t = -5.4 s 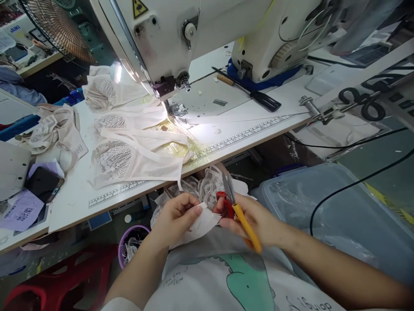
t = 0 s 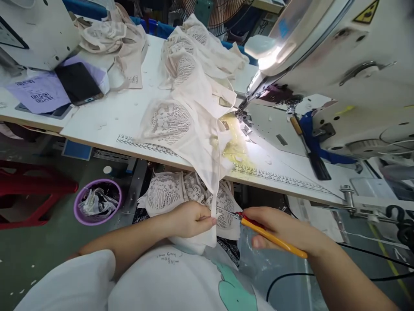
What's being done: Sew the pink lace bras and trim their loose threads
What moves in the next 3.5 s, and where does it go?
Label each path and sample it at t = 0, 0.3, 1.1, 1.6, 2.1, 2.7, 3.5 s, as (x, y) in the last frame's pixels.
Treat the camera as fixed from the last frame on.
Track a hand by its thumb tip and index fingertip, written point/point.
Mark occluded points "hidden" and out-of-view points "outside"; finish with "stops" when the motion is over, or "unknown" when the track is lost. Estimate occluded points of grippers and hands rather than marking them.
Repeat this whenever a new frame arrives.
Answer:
orange and red scissors: (254, 225) (250, 223) (246, 222) (237, 217) (251, 219) (217, 218) (246, 238)
pink lace bra: (193, 212) (191, 212) (199, 211) (205, 210) (216, 220) (221, 214) (207, 211)
left hand: (216, 220)/(198, 224) (213, 222)/(194, 225) (215, 217)/(212, 227) (206, 209)/(212, 211) (208, 230)/(213, 234) (221, 235)/(224, 240) (223, 213)/(217, 212)
right hand: (246, 244)/(257, 233) (241, 245)/(257, 229) (236, 238)/(236, 226) (218, 221)/(222, 216) (238, 233)/(233, 234) (216, 228)/(224, 220) (230, 228)/(236, 233)

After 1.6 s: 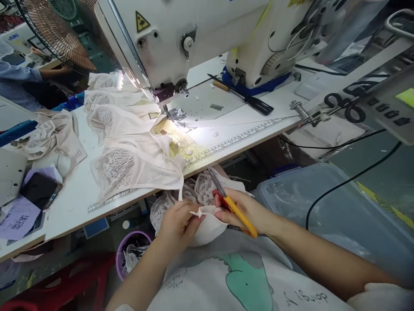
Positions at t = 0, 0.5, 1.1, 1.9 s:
orange and red scissors: (229, 202) (238, 196) (221, 211) (250, 214)
pink lace bra: (199, 216) (211, 219) (210, 211) (204, 215)
left hand: (199, 214)/(206, 212) (210, 233)/(218, 233) (217, 233)/(226, 234) (213, 208)/(212, 209)
right hand: (213, 219)/(219, 209) (232, 219)/(234, 220) (227, 221)/(228, 210) (232, 215)/(241, 215)

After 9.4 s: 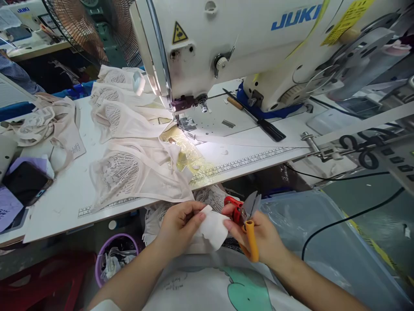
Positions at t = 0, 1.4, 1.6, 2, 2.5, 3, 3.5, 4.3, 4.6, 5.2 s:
orange and red scissors: (247, 221) (304, 232) (305, 228) (303, 227) (289, 227) (275, 227) (261, 227) (273, 238) (272, 242) (271, 245)
pink lace bra: (206, 223) (229, 226) (230, 223) (231, 222) (229, 218) (227, 215) (214, 223) stops
left hand: (206, 215)/(208, 213) (246, 215)/(244, 225) (248, 210)/(246, 220) (249, 208)/(246, 217) (224, 151)/(228, 149) (234, 192)/(235, 193) (230, 227)/(223, 227) (228, 228)/(226, 230) stops
right hand: (222, 221)/(223, 219) (314, 264)/(321, 239) (303, 255)/(320, 237) (295, 244)/(318, 236) (255, 203)/(246, 197) unknown

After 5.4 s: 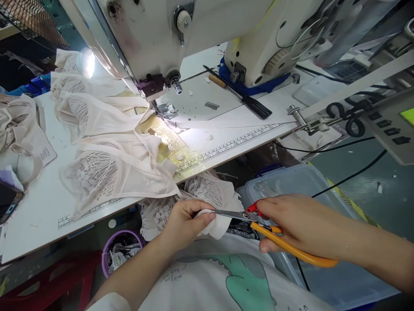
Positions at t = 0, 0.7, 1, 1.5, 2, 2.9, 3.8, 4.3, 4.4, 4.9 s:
orange and red scissors: (262, 225) (264, 224) (264, 225) (262, 226) (259, 225) (256, 201) (246, 199) (256, 218) (262, 221) (265, 227)
left hand: (216, 216)/(218, 215) (216, 216)/(216, 215) (216, 216)/(215, 216) (218, 216)/(215, 217) (217, 214)/(213, 215) (218, 217)/(214, 216) (209, 211)/(216, 221) (229, 222)/(226, 225) (229, 222)/(224, 226) (226, 221)/(220, 228)
right hand: (253, 248)/(271, 227) (256, 243)/(275, 228) (255, 243)/(275, 228) (253, 242)/(273, 229) (249, 239)/(268, 228) (239, 212)/(245, 212) (225, 211)/(230, 210) (248, 244)/(262, 219) (256, 248)/(272, 222) (257, 254)/(272, 229)

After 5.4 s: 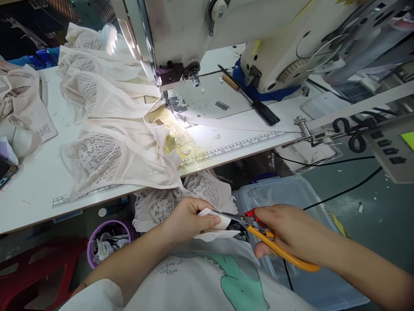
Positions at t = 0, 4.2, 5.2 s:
orange and red scissors: (257, 229) (254, 222) (222, 211)
pink lace bra: (204, 216) (150, 218) (150, 218)
pink lace bra: (120, 159) (195, 230) (190, 246)
left hand: (225, 220)/(216, 226) (202, 212)/(210, 212) (194, 229)/(196, 240)
right hand: (246, 253)/(268, 235) (255, 245)/(234, 229) (222, 238)/(232, 212)

